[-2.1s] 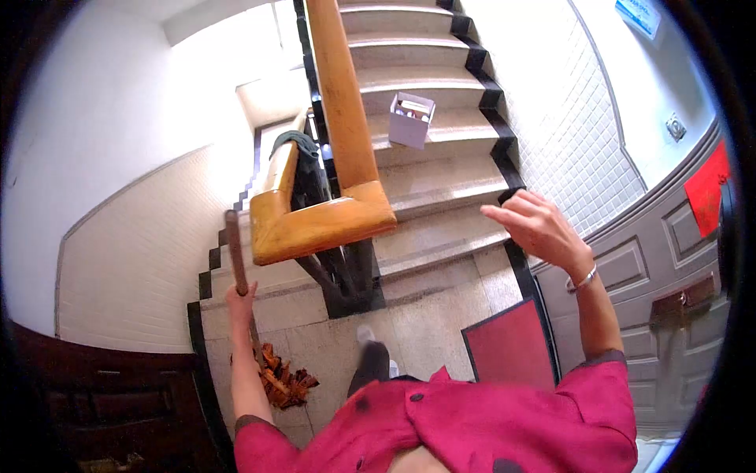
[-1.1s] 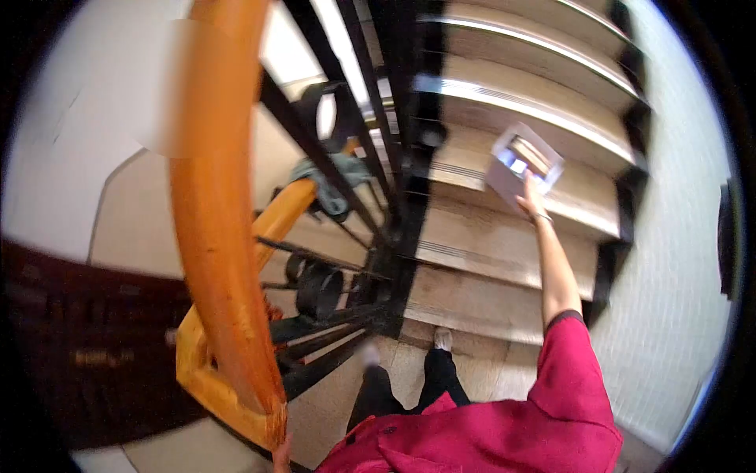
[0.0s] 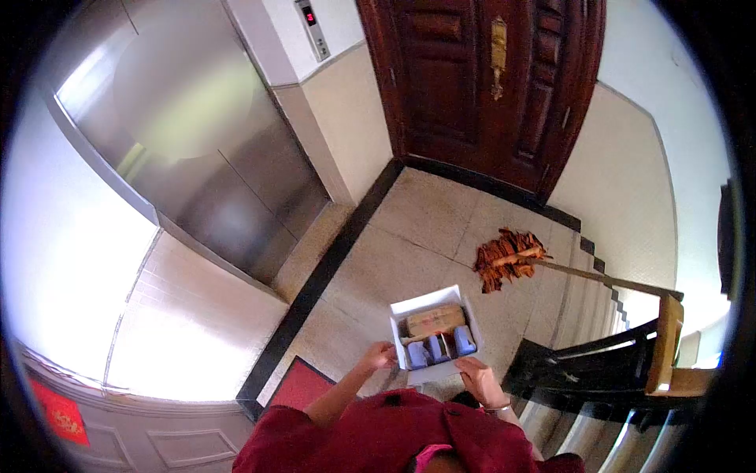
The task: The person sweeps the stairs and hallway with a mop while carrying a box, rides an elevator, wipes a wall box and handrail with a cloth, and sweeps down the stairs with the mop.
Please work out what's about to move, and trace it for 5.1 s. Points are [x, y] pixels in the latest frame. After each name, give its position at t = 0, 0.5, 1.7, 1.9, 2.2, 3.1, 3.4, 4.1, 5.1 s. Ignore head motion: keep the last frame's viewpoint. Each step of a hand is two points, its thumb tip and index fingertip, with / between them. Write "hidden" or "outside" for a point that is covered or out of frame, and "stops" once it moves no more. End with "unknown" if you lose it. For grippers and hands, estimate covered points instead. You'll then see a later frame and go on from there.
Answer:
open white cardboard box with items: [435, 335] [393, 248] [291, 190] [294, 191] [294, 188] [296, 208] [288, 203] [266, 186] [308, 142]
left hand: [401, 347]/[403, 351] [379, 278]/[379, 290] [291, 208]/[292, 214] [295, 209]/[299, 215] [295, 205]/[297, 210] [299, 222]/[302, 229] [289, 219]/[294, 226] [268, 200]/[267, 206] [305, 150]/[306, 154]
right hand: [468, 373]/[463, 364] [410, 258]/[405, 253] [324, 52]/[319, 49] [342, 82]/[337, 79] [405, 157]/[406, 159] [362, 158]/[363, 162] [351, 177]/[355, 179] [337, 155]/[340, 157] [282, 151]/[283, 152]

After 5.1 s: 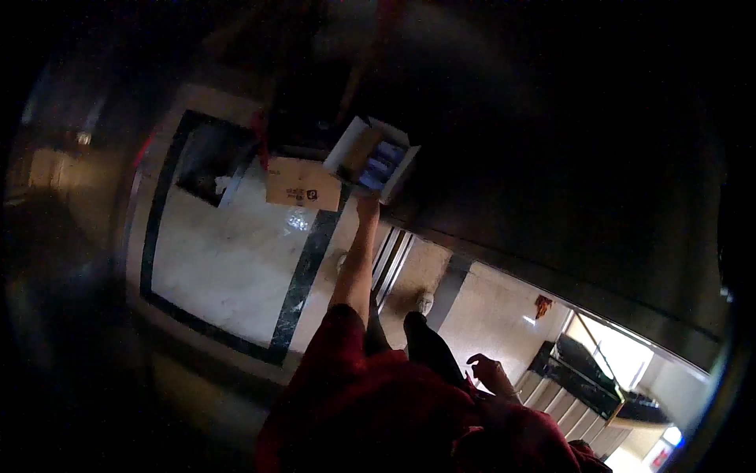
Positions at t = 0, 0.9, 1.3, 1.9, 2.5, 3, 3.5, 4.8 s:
orange rag mop with wooden handle: [543, 307] [543, 307] [543, 307] [543, 307] [543, 307] [543, 307] [543, 307] [568, 272]
left hand: [376, 193]/[369, 191] [414, 327]/[412, 323] [535, 377]/[535, 373] [556, 381]/[551, 378] [579, 362]/[575, 359] [611, 353]/[609, 354] [619, 350]/[618, 353] [636, 301]/[634, 303]
right hand: [475, 369]/[472, 367] [512, 404]/[511, 400] [521, 418]/[520, 410] [565, 393]/[557, 388] [599, 392]/[595, 395] [612, 367]/[608, 370] [615, 362]/[612, 362] [632, 347]/[633, 346]

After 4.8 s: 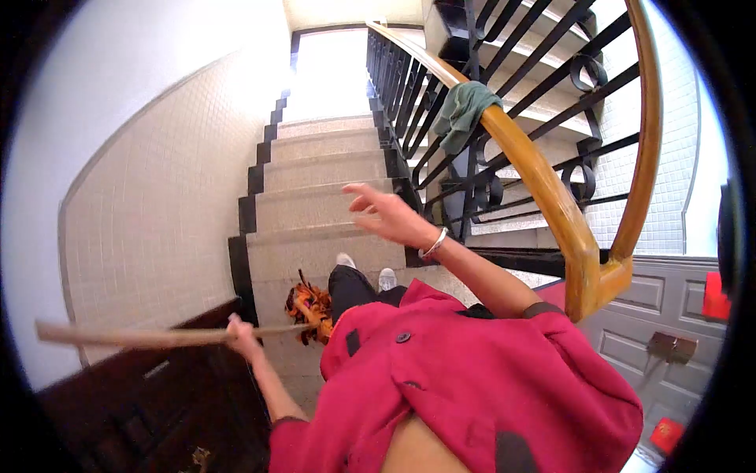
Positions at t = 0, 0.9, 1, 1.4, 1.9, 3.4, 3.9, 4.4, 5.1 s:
orange rag mop with wooden handle: [307, 322] [241, 201] [257, 186] [277, 187] [284, 198] [307, 298] [270, 253] [273, 276] [411, 220]
gray-green cloth: [464, 112] [440, 91] [433, 82] [416, 61] [398, 47] hidden hidden hidden hidden
left hand: [234, 314]/[244, 328] [260, 171]/[261, 180] [274, 161]/[273, 170] [296, 155]/[293, 160] [295, 155]/[293, 158] [281, 171]/[280, 171] [252, 113]/[251, 115] [244, 175]/[243, 179] [328, 162]/[328, 161]
right hand: [357, 219]/[349, 187] [445, 78]/[454, 62] [437, 71]/[445, 57] [419, 56]/[425, 45] [401, 43]/[408, 36] [276, 81]/[273, 83] [255, 45]/[252, 47] [220, 60]/[219, 64] [201, 98]/[198, 105]

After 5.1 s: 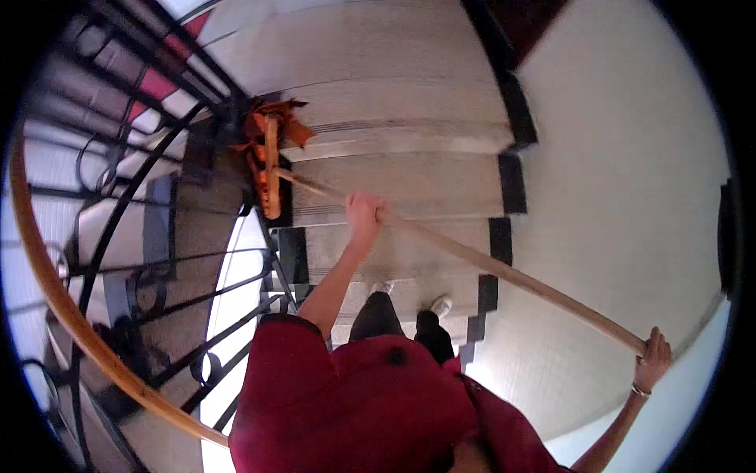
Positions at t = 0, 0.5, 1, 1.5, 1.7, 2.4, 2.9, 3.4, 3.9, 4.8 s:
orange rag mop with wooden handle: [272, 160] [412, 143] [504, 191] [316, 228] [333, 269] [503, 266] [517, 233] [491, 232] [314, 296] [469, 275]
left hand: [383, 212]/[383, 212] [482, 302]/[484, 298] [520, 320]/[521, 316] [412, 283]/[416, 280] [399, 281]/[402, 280] [471, 391]/[476, 387] [486, 377]/[490, 371] [513, 344]/[516, 340] [396, 322]/[397, 319] [483, 412]/[485, 409]
right hand: [647, 351]/[654, 333] [527, 459]/[527, 458] outside [636, 367]/[645, 354] [614, 371]/[618, 359] outside outside/[444, 472] outside [566, 426]/[569, 420] outside

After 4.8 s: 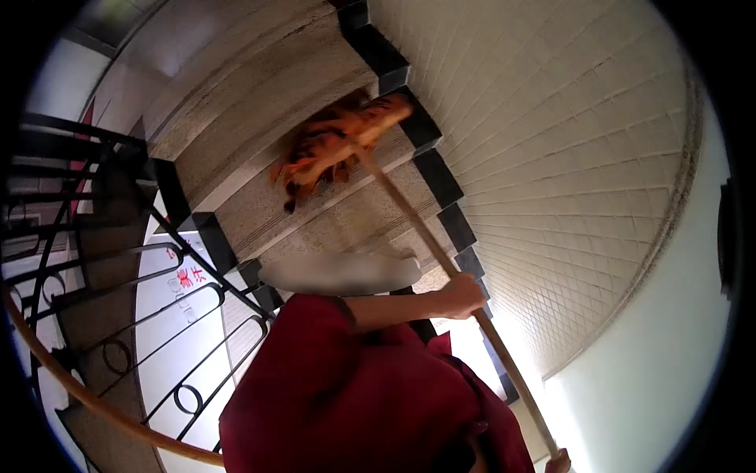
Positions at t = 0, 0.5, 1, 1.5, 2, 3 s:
orange rag mop with wooden handle: [348, 142] [328, 167] [219, 298] [370, 251] [442, 231] [286, 352]
left hand: [465, 311]/[466, 305] [434, 275]/[431, 269] [309, 279]/[309, 280] [476, 322]/[477, 322] [481, 318]/[481, 316] [353, 329]/[351, 332]
right hand: [558, 450]/[559, 449] [621, 436]/[626, 425] [597, 292]/[594, 277] [575, 426]/[575, 425] [532, 443]/[532, 441] [587, 365]/[586, 356]

